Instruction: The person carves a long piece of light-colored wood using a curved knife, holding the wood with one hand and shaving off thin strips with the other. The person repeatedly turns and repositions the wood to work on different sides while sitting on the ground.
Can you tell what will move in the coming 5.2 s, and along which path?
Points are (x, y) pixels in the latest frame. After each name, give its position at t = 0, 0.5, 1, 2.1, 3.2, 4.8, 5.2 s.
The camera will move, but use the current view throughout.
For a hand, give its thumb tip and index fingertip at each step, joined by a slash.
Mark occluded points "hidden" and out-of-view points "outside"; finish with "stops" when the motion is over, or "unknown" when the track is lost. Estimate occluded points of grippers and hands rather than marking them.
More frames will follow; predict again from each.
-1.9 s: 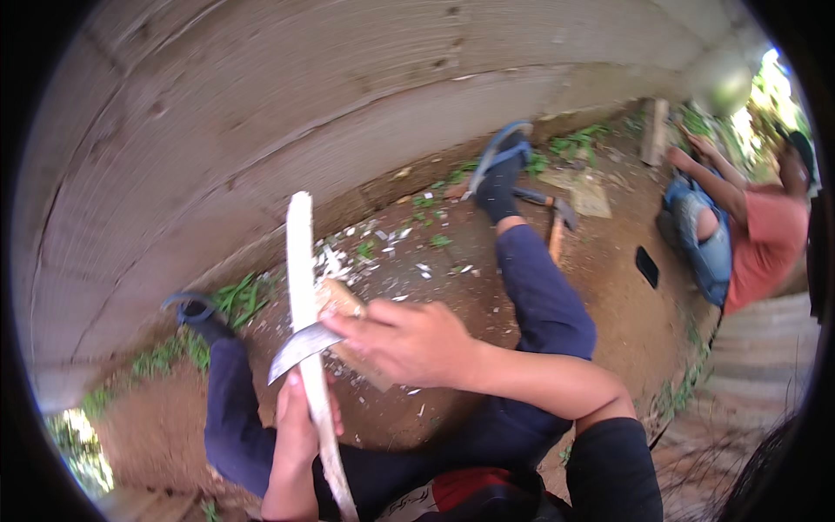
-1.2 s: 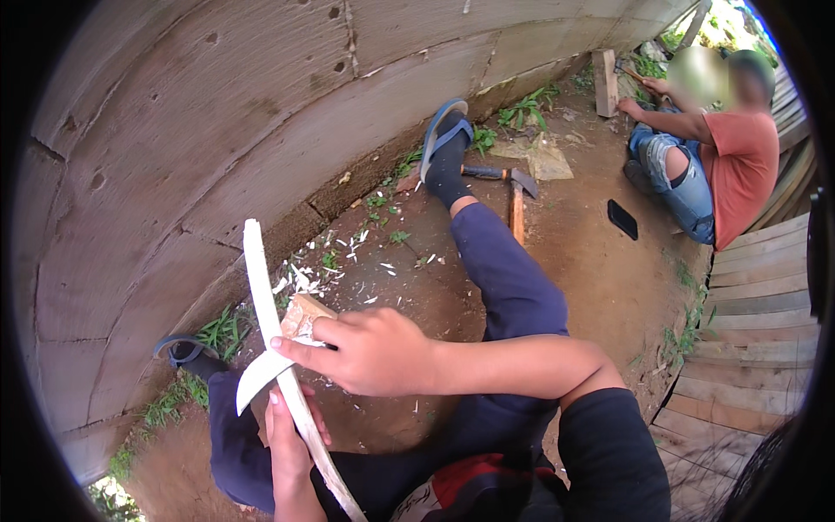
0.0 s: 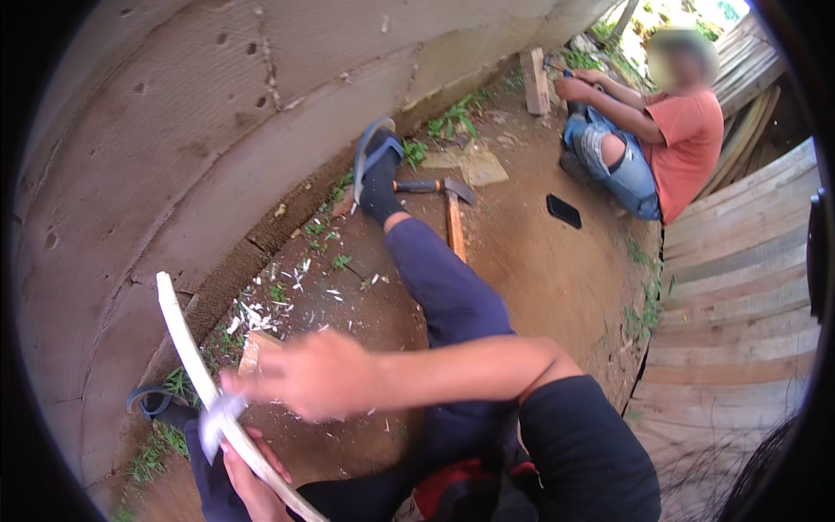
long pale wooden stick: (217, 410) (240, 403) (243, 405) (236, 408) (225, 412) stops
curved knife: (227, 408) (238, 388) (241, 328) (237, 347) (235, 370) stops
left hand: (214, 442)/(251, 433) (233, 430)/(272, 427) (232, 431)/(270, 427) (227, 436)/(264, 428) (219, 444)/(259, 435) stops
right hand: (277, 391)/(224, 378) (283, 381)/(243, 365) (289, 342)/(251, 316) (284, 346)/(248, 323) (255, 380)/(246, 346) (258, 388)/(255, 359) (255, 378)/(251, 350)

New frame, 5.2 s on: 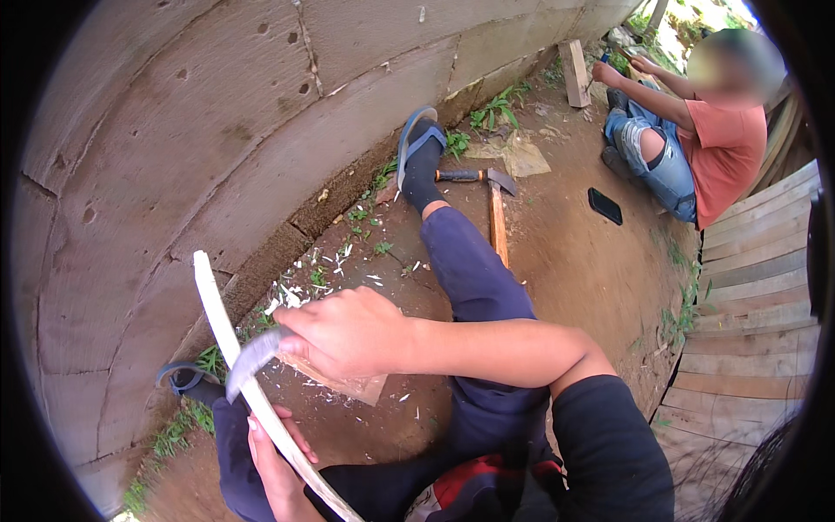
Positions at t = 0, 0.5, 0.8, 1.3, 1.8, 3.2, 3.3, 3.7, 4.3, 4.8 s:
long pale wooden stick: (253, 394) (275, 391) (276, 393) (276, 389) (285, 386) (270, 389) (280, 392) (294, 389) stops
curved knife: (267, 343) (288, 330) (279, 321) (280, 314) (281, 332) (283, 331) (285, 348) (288, 342) (294, 275) (304, 350)
left hand: (243, 421)/(282, 414) (258, 411)/(295, 407) (260, 415)/(302, 410) (263, 413)/(301, 406) (277, 407)/(308, 403) (276, 436)/(317, 420) (282, 441)/(324, 429) (297, 429)/(333, 420) (308, 423)/(340, 415) (287, 401)/(307, 384)
right hand: (286, 355)/(285, 328) (312, 342)/(310, 320) (301, 342)/(290, 314) (301, 324)/(298, 304) (299, 331)/(292, 307) (302, 341)/(294, 311) (302, 360)/(288, 327) (307, 327)/(298, 299) (308, 301)/(305, 275) (322, 347)/(317, 324)

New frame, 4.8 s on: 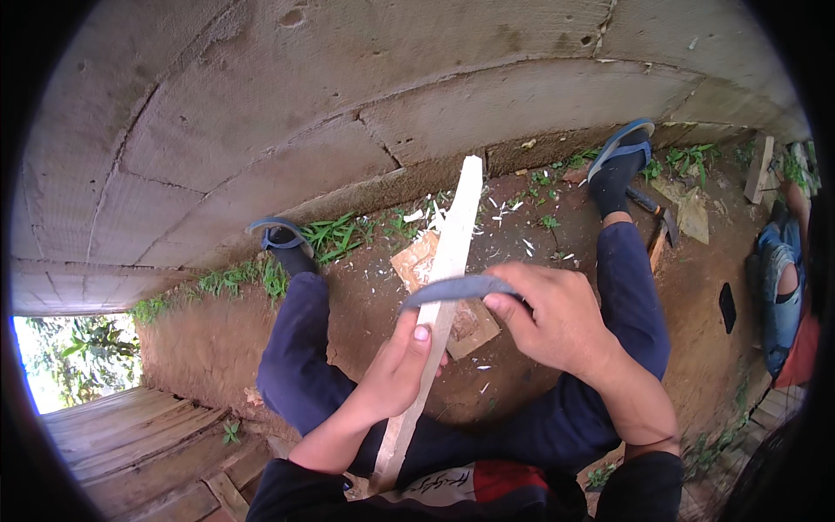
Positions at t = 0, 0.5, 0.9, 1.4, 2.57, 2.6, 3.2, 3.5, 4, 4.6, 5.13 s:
long pale wooden stick: (436, 317) (413, 299) (418, 294) (421, 301) (425, 313) (428, 311) (438, 312) (435, 316) (432, 322) (432, 314) (432, 310)
curved knife: (475, 286) (459, 277) (451, 300) (463, 267) (446, 305) (452, 279) (485, 245) (462, 290) (453, 302) (489, 229) (528, 172)
left hand: (420, 324)/(438, 316) (422, 342)/(402, 323) (428, 341)/(403, 318) (437, 349)/(408, 324) (450, 356)/(419, 329) (450, 355)/(419, 329) (456, 357)/(427, 332) (455, 356)/(428, 330) (455, 351)/(428, 327) (454, 348)/(427, 328) (446, 352)/(430, 324)
right hand: (498, 294)/(503, 268) (493, 298)/(475, 257) (478, 313)/(458, 270) (487, 291)/(478, 245) (477, 305)/(476, 268) (484, 290)/(484, 254) (497, 278)/(500, 255) (490, 298)/(491, 278) (485, 299)/(485, 278) (497, 261)/(498, 241) (543, 199)/(541, 195)

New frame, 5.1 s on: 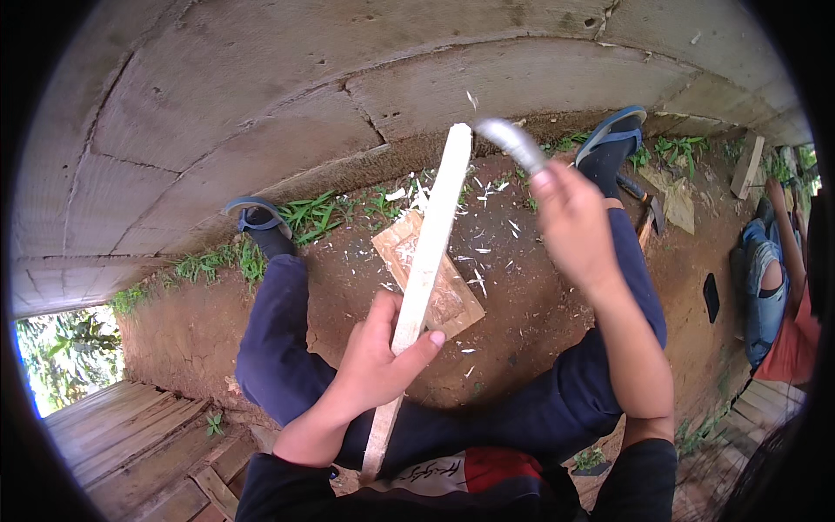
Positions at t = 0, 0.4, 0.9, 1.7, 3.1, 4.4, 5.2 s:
long pale wooden stick: (419, 292) (398, 293) (407, 293) (405, 291) (413, 294) (418, 305) (416, 309)
curved knife: (522, 149) (496, 196) (436, 294) (426, 298) (417, 318) (480, 225) (460, 241)
left hand: (435, 337)/(416, 307) (373, 312)/(408, 308) (375, 309)/(411, 352) (389, 374)/(414, 288) (415, 377)/(402, 310) (430, 360)/(420, 302) (433, 352)/(418, 314)
right hand: (538, 177)/(534, 173) (506, 229)/(516, 171) (473, 277)/(477, 232) (479, 299)/(460, 273) (467, 319)/(451, 293) (501, 263)/(494, 236) (496, 264)/(489, 240)

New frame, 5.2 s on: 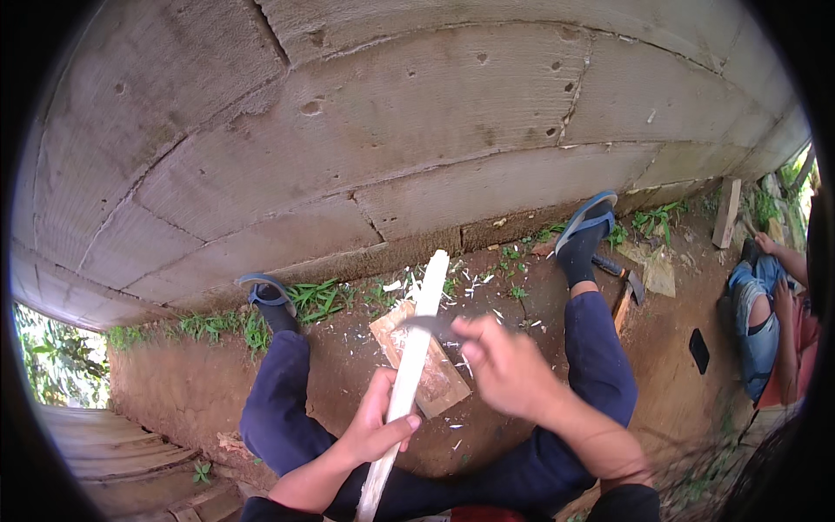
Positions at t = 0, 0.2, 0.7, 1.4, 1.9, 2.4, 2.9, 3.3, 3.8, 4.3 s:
long pale wooden stick: (406, 381) (405, 380) (408, 381) (410, 381) (408, 388) (441, 410) (471, 431) stops
curved knife: (441, 328) (445, 317) (433, 346) (450, 325) (497, 296) (473, 303) (411, 281) (405, 300) (414, 306) (412, 312)
left hand: (418, 415)/(407, 385) (419, 415)/(407, 386) (424, 411)/(411, 385) (426, 411)/(414, 380) (432, 390)/(418, 368) (432, 397)/(419, 365) (441, 446)/(448, 415) (326, 266)/(331, 235) (323, 255)/(319, 243) (326, 266)/(324, 255)
right hand: (469, 345)/(464, 326) (465, 340)/(463, 319) (461, 364)/(455, 343) (475, 340)/(470, 324) (507, 311)/(523, 277) (476, 328)/(493, 279) (420, 313)/(433, 261) (412, 332)/(420, 281) (423, 336)/(425, 288) (424, 339)/(424, 296)

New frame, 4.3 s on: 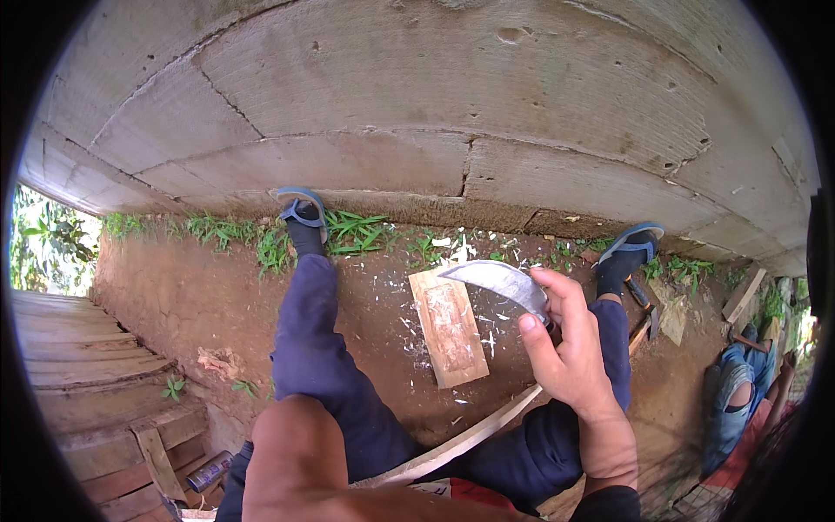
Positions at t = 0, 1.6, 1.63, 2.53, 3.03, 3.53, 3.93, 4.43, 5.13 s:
long pale wooden stick: (483, 429) (490, 396) (487, 395) (452, 334) (453, 329) (460, 327) (451, 321) (480, 346) (464, 327)
curved knife: (519, 288) (619, 255) (623, 254) (522, 319) (463, 365) (484, 353) (458, 373) (588, 267) (464, 363)
left hand: (438, 209)/(428, 194) (485, 415)/(465, 372) (484, 422)/(464, 377) (367, 456)/(447, 434) (357, 438)/(440, 441) (373, 435)/(453, 418) (368, 435)/(456, 388) (381, 456)/(456, 406) (382, 425)/(451, 370)
right hand: (525, 321)/(536, 276) (605, 286)/(626, 246) (611, 286)/(629, 247) (540, 345)/(538, 309) (495, 379)/(486, 348) (507, 373)/(499, 340) (490, 382)/(477, 357) (587, 303)/(601, 265) (502, 369)/(489, 347)

